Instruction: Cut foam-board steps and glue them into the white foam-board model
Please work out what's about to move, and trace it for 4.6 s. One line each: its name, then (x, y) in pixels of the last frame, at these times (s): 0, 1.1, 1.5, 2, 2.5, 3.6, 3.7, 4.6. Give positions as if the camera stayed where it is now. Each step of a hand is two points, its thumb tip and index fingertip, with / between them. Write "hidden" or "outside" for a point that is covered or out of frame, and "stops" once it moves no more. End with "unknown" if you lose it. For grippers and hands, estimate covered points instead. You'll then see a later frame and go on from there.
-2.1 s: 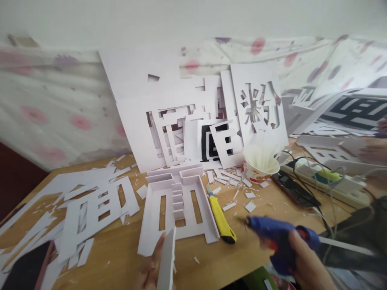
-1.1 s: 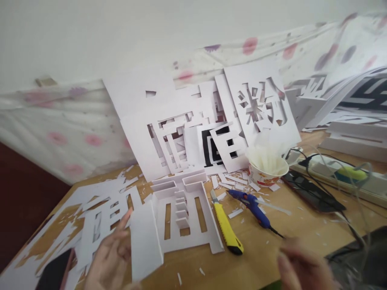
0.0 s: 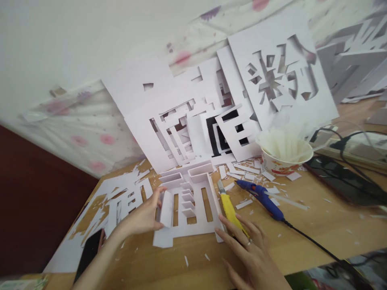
left hand: (161, 225)/(166, 191) (163, 223)/(169, 191) (163, 224)/(170, 191) (162, 224)/(170, 193) (162, 224)/(172, 192) (162, 223)/(175, 193) (162, 223)/(175, 193) (170, 217)/(170, 184)

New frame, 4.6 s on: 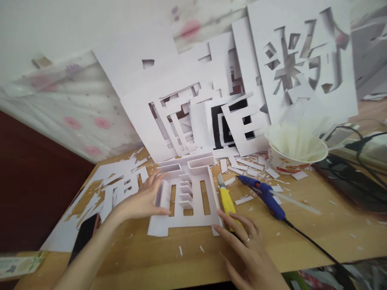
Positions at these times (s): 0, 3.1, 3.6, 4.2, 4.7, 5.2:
small narrow white foam-board strip: (244, 201) (244, 201) (242, 208) (241, 245) (178, 207) hidden
left hand: (167, 208)/(168, 174) (159, 197)/(159, 180) (156, 202)/(158, 181) (156, 193)/(157, 183) (155, 191)/(157, 192) (158, 192)/(159, 185)
right hand: (232, 252)/(214, 227) (243, 233)/(239, 223) (244, 211)/(243, 211) (233, 233)/(243, 245) (179, 207)/(173, 203) (171, 184)/(167, 187)

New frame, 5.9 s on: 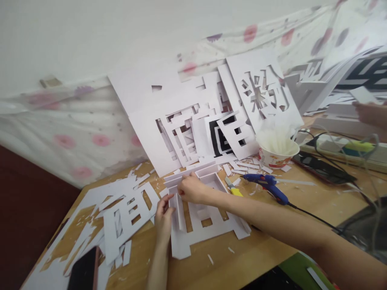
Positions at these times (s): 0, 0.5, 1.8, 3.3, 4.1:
small narrow white foam-board strip: hidden hidden hidden (229, 169) (256, 201)
left hand: (171, 208)/(172, 196) (171, 208)/(172, 196) (173, 204)/(171, 196) (174, 202)/(172, 198) (177, 203)/(173, 198)
right hand: (184, 194)/(182, 198) (183, 199)/(180, 200) (189, 219)/(185, 218) (233, 174)/(237, 178) (255, 220)/(249, 217)

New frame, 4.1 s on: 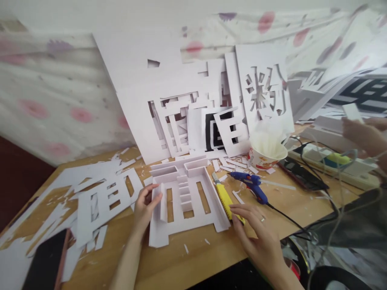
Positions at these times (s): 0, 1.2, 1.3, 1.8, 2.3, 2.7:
left hand: (161, 192)/(158, 187) (165, 198)/(155, 219) (164, 198)/(155, 219) (164, 198)/(156, 217) (163, 196)/(163, 188) (164, 196)/(163, 186)
right hand: (236, 216)/(231, 214) (214, 235)/(208, 225) (215, 235)/(209, 225) (214, 234)/(208, 225) (216, 234)/(209, 228) (217, 234)/(211, 230)

